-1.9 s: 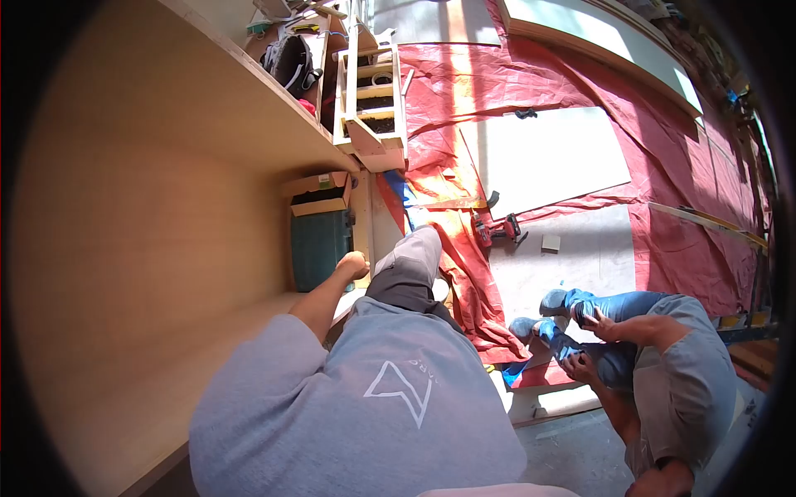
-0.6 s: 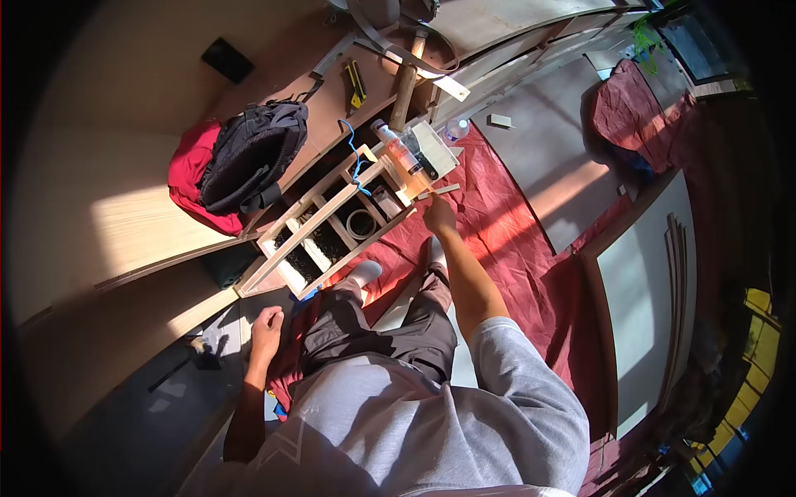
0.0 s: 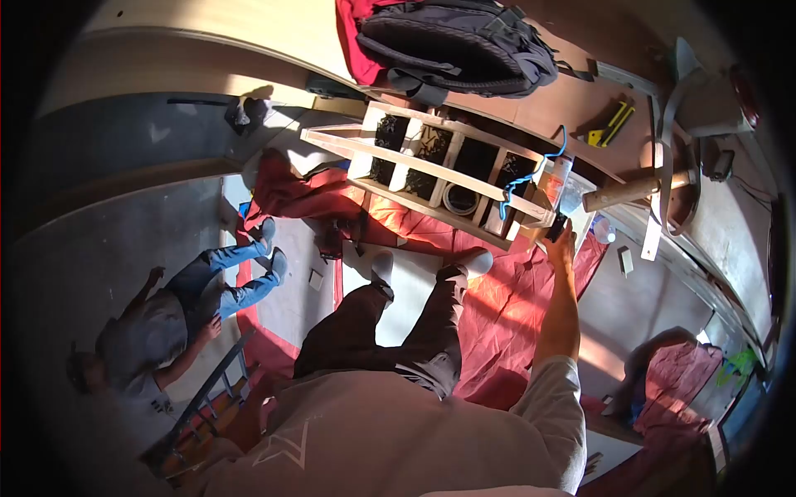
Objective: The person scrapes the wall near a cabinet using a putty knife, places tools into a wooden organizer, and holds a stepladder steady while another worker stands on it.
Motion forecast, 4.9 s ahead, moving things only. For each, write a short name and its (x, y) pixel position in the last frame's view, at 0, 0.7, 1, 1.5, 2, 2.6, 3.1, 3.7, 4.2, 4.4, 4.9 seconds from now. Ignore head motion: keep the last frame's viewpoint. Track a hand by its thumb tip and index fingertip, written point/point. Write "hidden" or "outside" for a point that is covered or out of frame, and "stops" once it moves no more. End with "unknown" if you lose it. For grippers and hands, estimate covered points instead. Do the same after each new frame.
black-handled putty knife: (563, 212) (505, 350) (407, 346) (271, 189) (261, 133) (294, 119) stops
left hand: (285, 381)/(283, 380) (304, 361)/(305, 366) (276, 310)/(282, 309) (238, 253)/(244, 254) (289, 177)/(291, 179) (294, 170)/(296, 173) stops
right hand: (543, 241)/(571, 219) (511, 362)/(511, 370) (419, 351)/(431, 349) (283, 186)/(291, 179) (272, 134)/(272, 130) (303, 123)/(306, 119) (296, 118)/(298, 115) stops

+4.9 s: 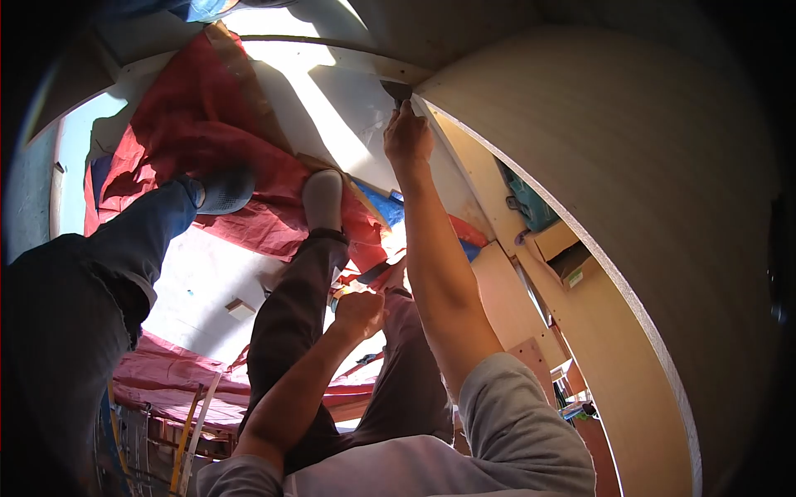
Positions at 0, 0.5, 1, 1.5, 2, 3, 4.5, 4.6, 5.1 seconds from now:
black-handled putty knife: (398, 96) (384, 94) (377, 93) (399, 93) (398, 93) (374, 89) (454, 41) (450, 47) hidden
left hand: (387, 315)/(374, 304) (388, 316)/(374, 305) (388, 314)/(374, 304) (388, 313)/(376, 307) (386, 311)/(377, 305) (385, 312)/(374, 302) (384, 298)/(371, 291) (383, 298)/(369, 291) (371, 292)/(361, 284)
right hand: (393, 113)/(403, 110) (390, 104)/(402, 103) (386, 109)/(396, 107) (398, 80)/(424, 83) (393, 84)/(418, 85) (380, 106)/(398, 106) (455, 41)/(460, 40) (454, 41)/(457, 39) (463, 18)/(470, 16)

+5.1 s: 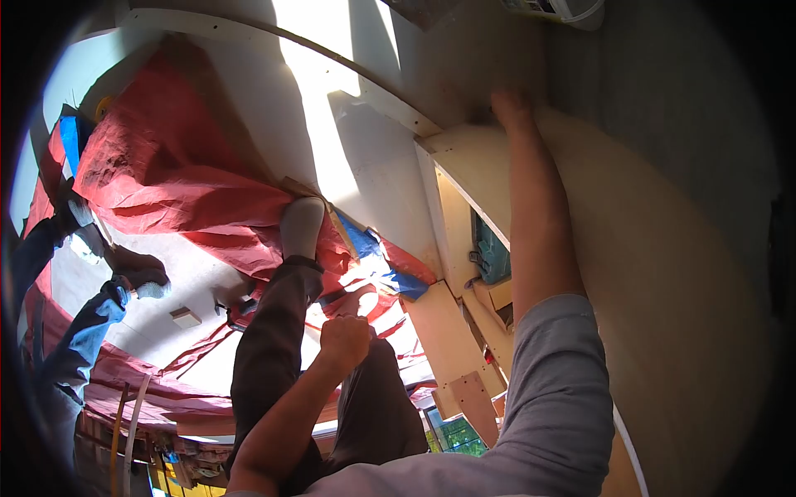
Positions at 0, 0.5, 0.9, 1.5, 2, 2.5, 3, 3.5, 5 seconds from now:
black-handled putty knife: hidden hidden hidden (442, 99) (390, 24) (414, 350) (464, 415) (513, 464) hidden
left hand: (369, 337)/(357, 328) (361, 331)/(359, 331) (374, 334)/(362, 328) (375, 334)/(363, 325) (376, 335)/(363, 329) (327, 377)/(316, 362) (261, 436)/(255, 432) (349, 486)/(334, 476) (313, 491)/(308, 482)
right hand: (498, 96)/(502, 95) (476, 74)/(473, 65) (466, 78)/(466, 78) (454, 89)/(455, 85) (398, 43)/(413, 38) (424, 360)/(433, 354) (467, 424)/(457, 426) (498, 474)/(485, 472) (427, 457)/(426, 456)

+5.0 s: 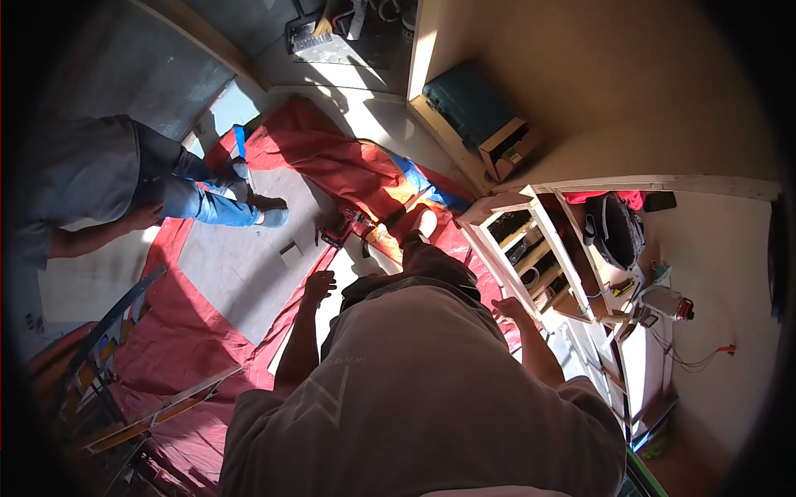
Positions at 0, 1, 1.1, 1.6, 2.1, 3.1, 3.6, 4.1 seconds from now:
left hand: (332, 273)/(333, 275) (399, 317)/(392, 302) (407, 306)/(399, 293) (515, 317)/(503, 302) (532, 331)/(516, 314) (428, 400)/(418, 371) (441, 382)/(436, 356) (437, 385)/(430, 351)
right hand: (489, 300)/(494, 312) (377, 278)/(374, 277) (386, 278)/(382, 277) (457, 290)/(448, 292) (460, 294)/(451, 296) (402, 281)/(400, 280) (407, 259)/(405, 259) (406, 261)/(405, 262)

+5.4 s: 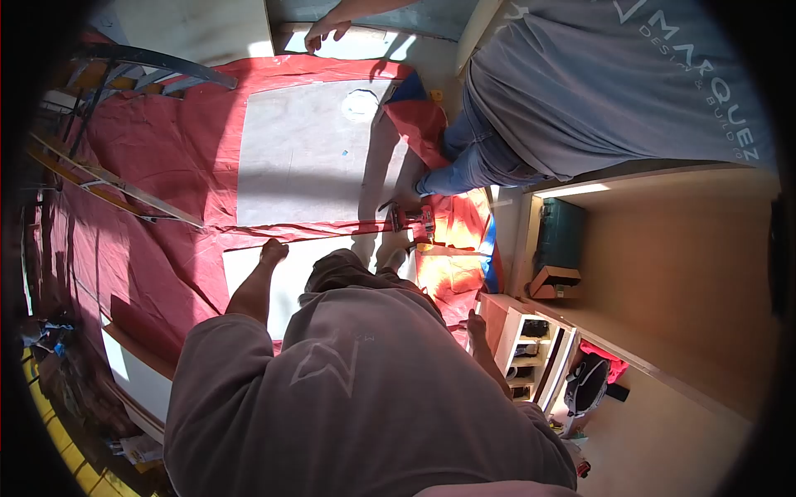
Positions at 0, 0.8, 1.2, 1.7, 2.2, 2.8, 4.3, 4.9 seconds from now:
hand saw with yellow and black handle: (443, 250) (443, 250) (443, 250) (443, 250) (443, 250) (449, 255) (474, 439) (533, 400)
red and black cordless drill: (414, 219) (414, 219) (414, 219) (414, 219) (414, 219) (421, 220) (470, 275) (501, 332)
left hand: (290, 248)/(282, 250) (253, 210)/(244, 215) (247, 214)/(246, 215) (339, 237)/(336, 233) (407, 221)/(407, 213) (410, 222)/(406, 215) (450, 274)/(448, 266) (483, 336)/(484, 322)
right hand: (471, 307)/(466, 313) (441, 270)/(453, 270) (412, 274)/(419, 275) (385, 316)/(389, 320) (403, 254)/(408, 259) (414, 258)/(417, 262) (418, 461)/(418, 457) (498, 417)/(497, 413)

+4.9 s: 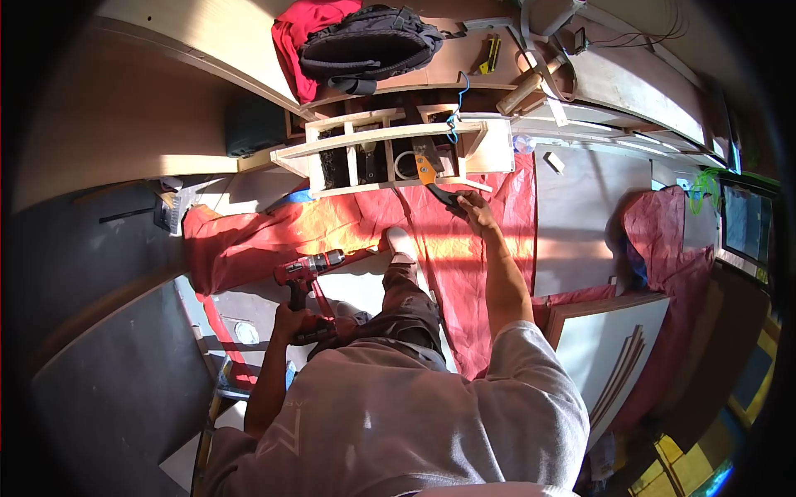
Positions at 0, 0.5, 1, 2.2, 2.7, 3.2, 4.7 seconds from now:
red and black cordless drill: (302, 281) (322, 237) (345, 210) (336, 240) hidden hidden hidden
left hand: (308, 311)/(298, 306) (334, 268)/(321, 264) (367, 241)/(346, 234) (359, 413)/(364, 412) (333, 449)/(338, 444) (332, 474)/(341, 470) (162, 457)/(169, 450)
right hand: (461, 197)/(458, 195) (411, 253)/(402, 250) (347, 220)/(345, 215) (343, 314)/(346, 302) (279, 478)/(266, 476) (226, 488)/(210, 483) (212, 480)/(213, 481)

